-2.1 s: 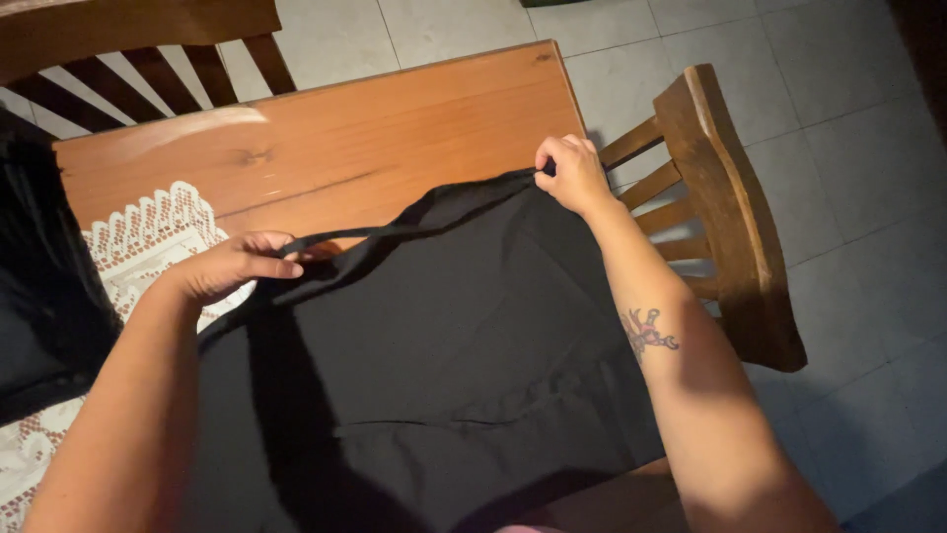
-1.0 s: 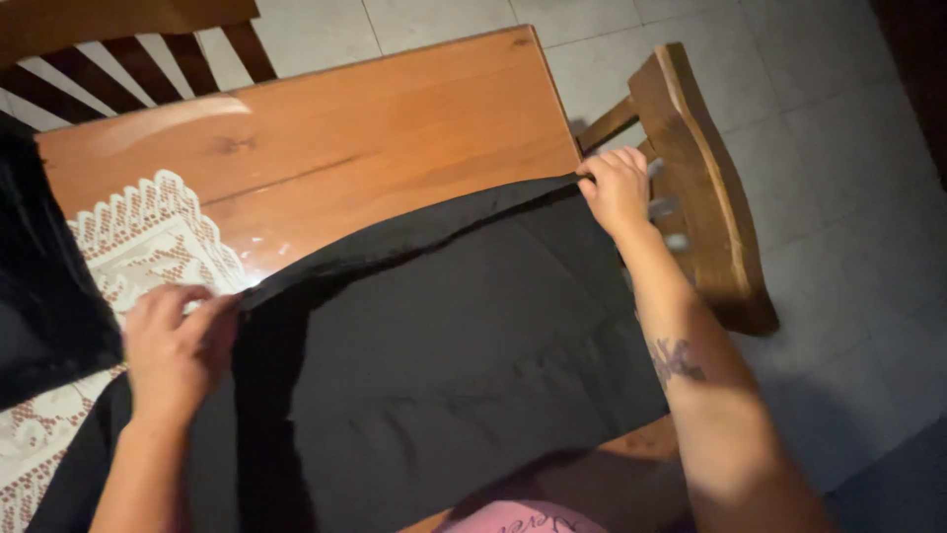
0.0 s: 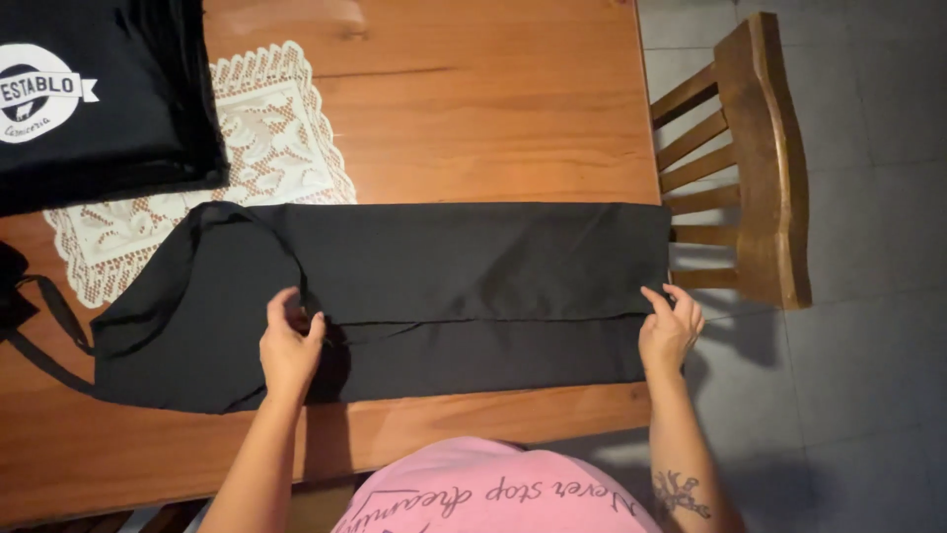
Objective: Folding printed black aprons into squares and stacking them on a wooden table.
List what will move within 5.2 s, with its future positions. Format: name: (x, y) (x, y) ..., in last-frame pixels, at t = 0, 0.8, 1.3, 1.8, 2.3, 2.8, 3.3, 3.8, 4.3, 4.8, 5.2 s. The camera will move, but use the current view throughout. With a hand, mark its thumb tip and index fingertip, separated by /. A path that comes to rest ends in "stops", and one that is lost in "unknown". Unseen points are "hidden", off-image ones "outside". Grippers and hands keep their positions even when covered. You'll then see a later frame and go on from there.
black apron with white logo: (392, 303) (395, 290) (399, 285) (368, 298) (295, 293) (275, 286) (297, 288) (269, 320) (268, 318) (266, 317) (251, 315)
left hand: (318, 318)/(294, 293) (256, 215)/(249, 237) (365, 268)/(349, 241) (447, 311)/(436, 270) (285, 315)/(319, 298) (272, 317)/(288, 309) (144, 382)/(80, 404) (110, 386)/(109, 375) (143, 370)/(135, 369) (114, 374)/(97, 363) (86, 376)/(65, 368)
right hand: (662, 308)/(645, 295) (666, 197)/(672, 202) (632, 269)/(670, 263) (640, 270)/(651, 264) (332, 278)/(338, 255) (258, 310)/(289, 278) (196, 320)/(170, 303) (157, 251)/(141, 261) (178, 230)/(152, 230) (147, 216)/(144, 214) (151, 209)/(131, 210)

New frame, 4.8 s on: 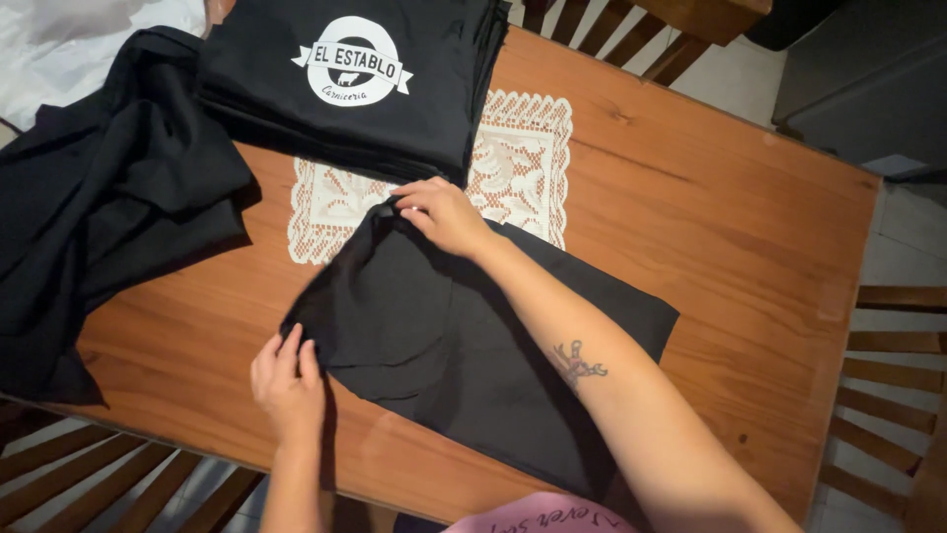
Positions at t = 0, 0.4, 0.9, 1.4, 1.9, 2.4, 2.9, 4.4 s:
black apron with white logo: (459, 348) (466, 350) (550, 350) (567, 360) (576, 364) (573, 388) (633, 415) (354, 42)
left hand: (305, 342)/(298, 327) (316, 351)/(307, 339) (572, 471)/(568, 446) (600, 478)/(599, 463) (489, 404)/(457, 380) (535, 481)/(522, 481) (575, 369)/(564, 349) (249, 2)/outside
right hand: (403, 212)/(397, 207) (413, 209)/(397, 203) (643, 292)/(639, 292) (677, 340)/(669, 339) (586, 371)/(607, 338) (677, 458)/(710, 443) (684, 471)/(693, 473) (429, 60)/(475, 25)

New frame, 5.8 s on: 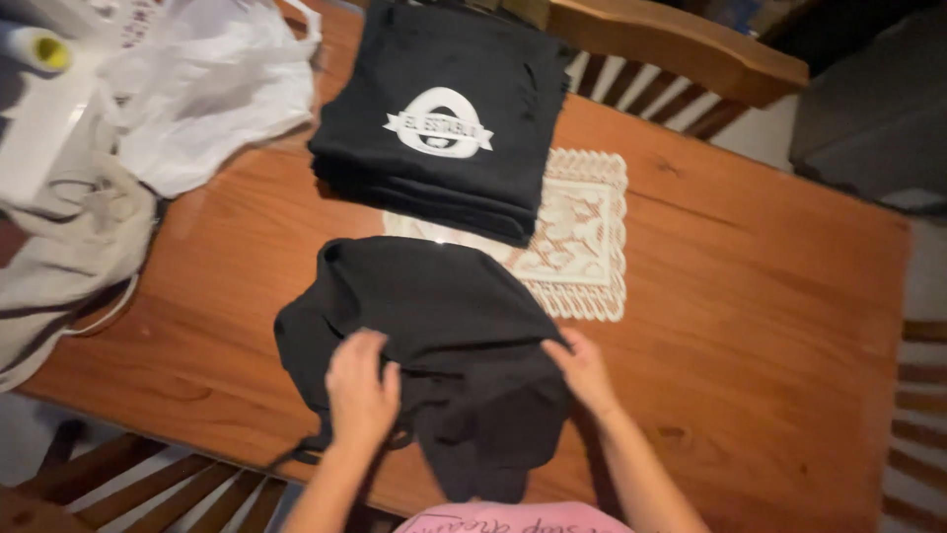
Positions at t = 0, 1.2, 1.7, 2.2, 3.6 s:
black apron with long straps: (436, 348) (775, 278) (762, 481) (706, 529) (608, 381)
left hand: (391, 367)/(382, 337) (518, 251)/(513, 225) outside outside/(644, 526) (484, 300)/(483, 278)
right hand: (545, 343)/(542, 331) outside unknown

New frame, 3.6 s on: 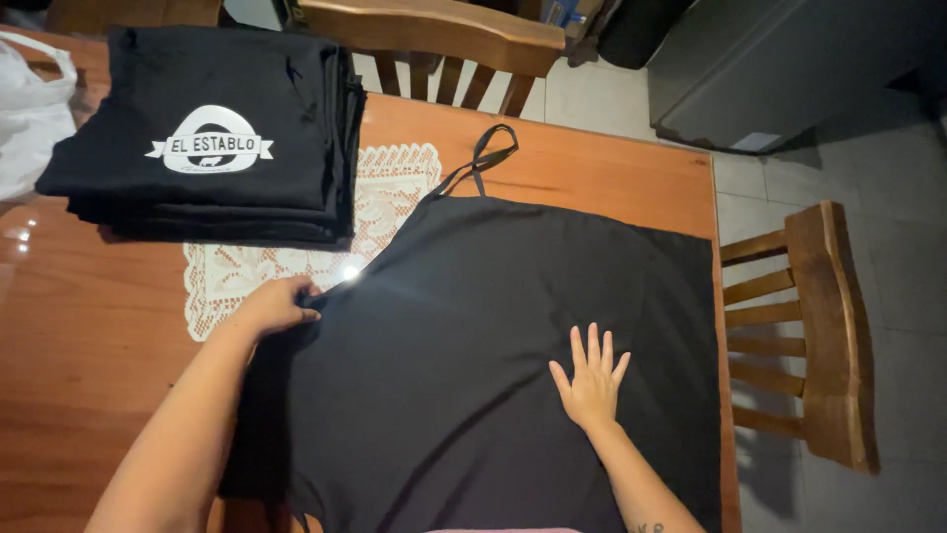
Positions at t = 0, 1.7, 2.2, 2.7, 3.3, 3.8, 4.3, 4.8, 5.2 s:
black apron with long straps: (488, 370) (450, 362) (456, 367) (460, 375) (466, 374) (458, 372) (473, 388) (466, 389) (487, 402)
left hand: (319, 318)/(317, 295) (96, 317)/(17, 265) (247, 382)/(210, 347) outside outside outside outside outside outside
right hand: (553, 364)/(574, 330) (539, 350)/(564, 314) (594, 384)/(618, 353) outside/(654, 511) outside outside outside outside outside/(709, 506)

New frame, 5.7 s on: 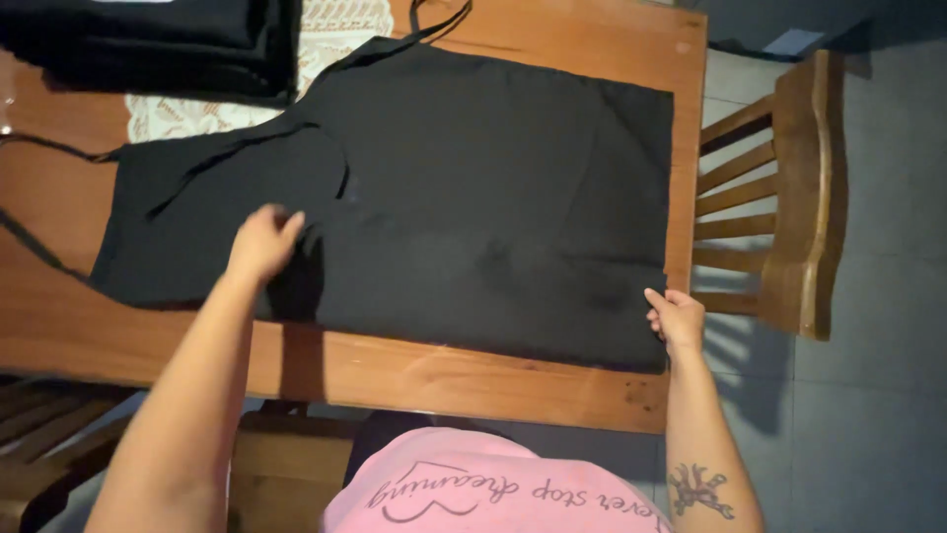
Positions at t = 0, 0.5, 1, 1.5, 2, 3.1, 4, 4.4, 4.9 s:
black apron with long straps: (414, 215) (402, 216) (398, 210) (397, 214) (388, 218) (391, 216) (433, 223) (415, 187) (418, 187)
left hand: (302, 215)/(284, 216) (247, 305)/(240, 311) (243, 317)/(229, 323) (301, 288)/(293, 261) (342, 294)/(326, 252) (341, 268)/(315, 227) (354, 73)/(356, 40) (344, 56)/(353, 45) (344, 59)/(350, 46)
right hand: (646, 292)/(651, 296) (657, 296)/(665, 297) (645, 299)/(653, 303) (613, 304)/(623, 282) (482, 260)/(482, 256) (553, 247)/(543, 251) (570, 86)/(577, 66) (408, 37)/(413, 28) (549, 76)/(559, 55)

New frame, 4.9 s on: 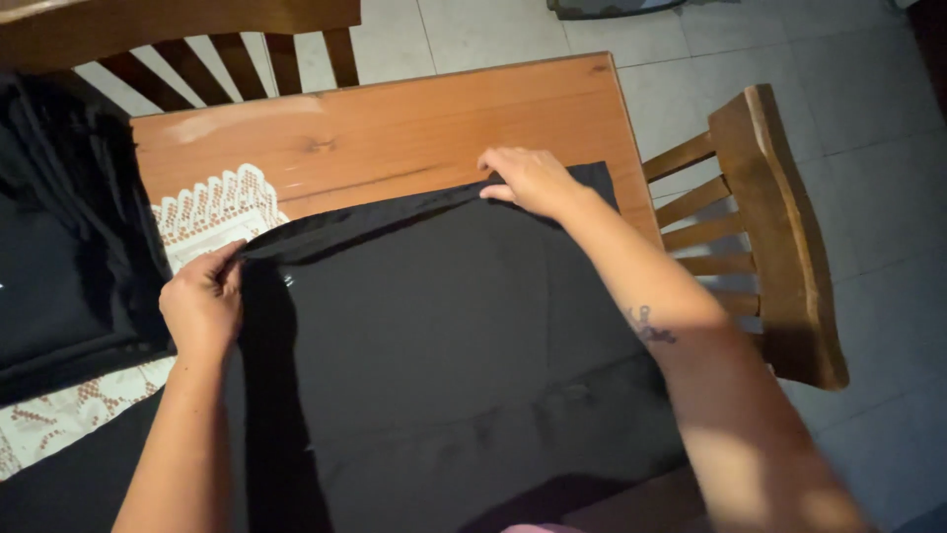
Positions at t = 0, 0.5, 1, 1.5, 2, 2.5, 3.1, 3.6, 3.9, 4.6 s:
black apron with long straps: (385, 378) (387, 378) (386, 415) (365, 455) (365, 472) (363, 459) (327, 481) (254, 505) (243, 498) (268, 500)
left hand: (236, 261)/(238, 243) (222, 269)/(233, 249) (209, 338)/(224, 313) (269, 480)/(279, 459) (265, 498)/(277, 478) (395, 484)/(387, 452) (467, 467)/(437, 423) outside/(301, 499) (319, 532)/(311, 522) outside
right hand: (482, 196)/(485, 168) (509, 207)/(511, 186) (549, 221)/(552, 208) (626, 358)/(613, 356) (633, 377)/(621, 381) (646, 371)/(685, 366) (589, 403)/(607, 375) (308, 478)/(317, 450) (294, 520)/(295, 496) (489, 411)/(493, 404)

